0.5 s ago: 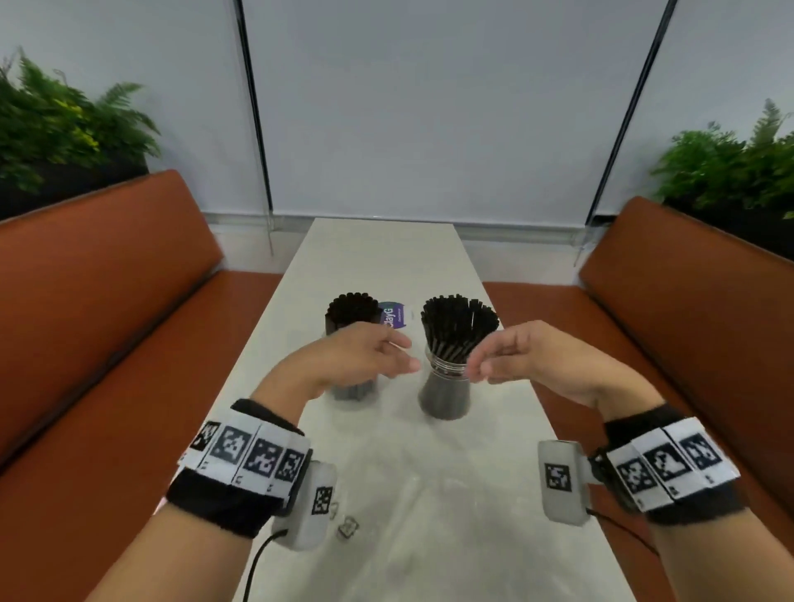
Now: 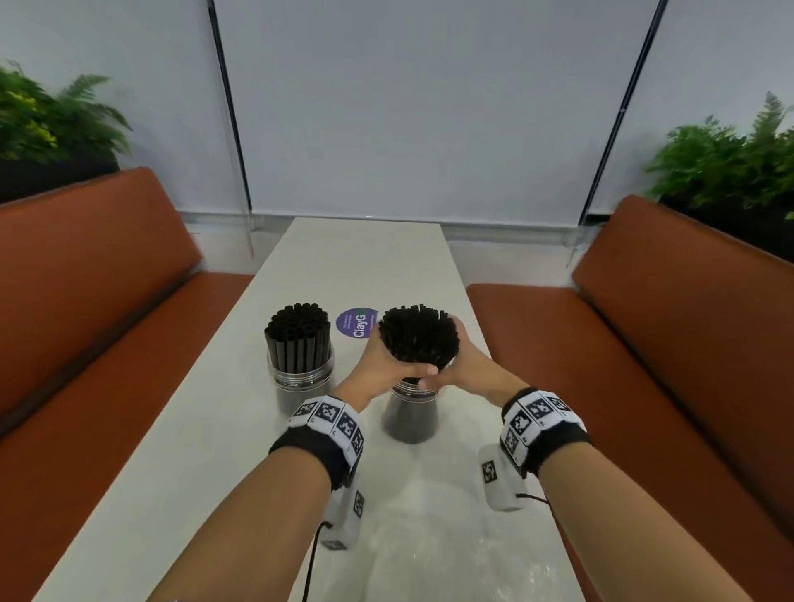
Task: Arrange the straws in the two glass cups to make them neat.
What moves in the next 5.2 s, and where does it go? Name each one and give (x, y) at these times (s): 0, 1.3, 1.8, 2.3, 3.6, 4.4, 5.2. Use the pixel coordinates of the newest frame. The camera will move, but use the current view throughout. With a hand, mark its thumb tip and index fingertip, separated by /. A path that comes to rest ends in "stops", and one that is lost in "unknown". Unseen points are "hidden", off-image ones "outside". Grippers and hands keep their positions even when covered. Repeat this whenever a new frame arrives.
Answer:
bunch of thin black straws: (417, 350) (425, 341) (428, 352) (431, 351) stops
left hand: (441, 374)/(404, 328) (451, 346)/(431, 317) (450, 372)/(430, 321) (446, 377)/(427, 324) (453, 393)/(436, 337) (448, 395)/(435, 343) (450, 397)/(437, 337)
right hand: (419, 389)/(435, 322) (419, 365)/(425, 318) (417, 384)/(423, 333) (423, 378)/(432, 331) (422, 373)/(432, 330) (412, 378)/(428, 338) (419, 371)/(426, 338)

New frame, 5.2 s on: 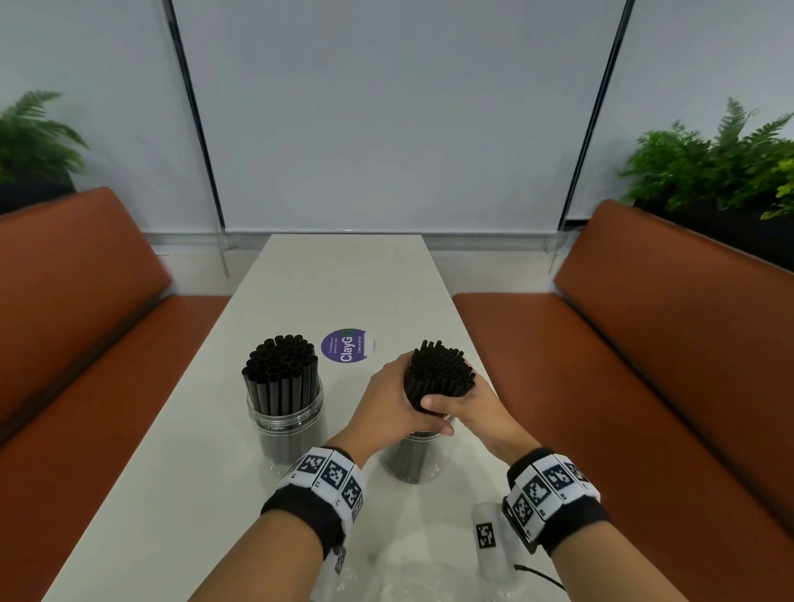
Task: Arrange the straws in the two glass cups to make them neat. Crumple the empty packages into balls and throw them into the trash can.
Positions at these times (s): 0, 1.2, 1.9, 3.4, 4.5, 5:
bunch of thin black straws: (435, 384) (433, 390) (422, 401) stops
clear plastic packaging: (416, 583) (416, 583) (416, 583) outside outside outside
left hand: (454, 432)/(434, 363) (461, 435)/(430, 369) (391, 520)/(380, 450) outside outside/(180, 594) outside
right hand: (419, 405)/(423, 364) (436, 425)/(428, 375) (458, 443)/(484, 386) outside outside outside/(221, 579)

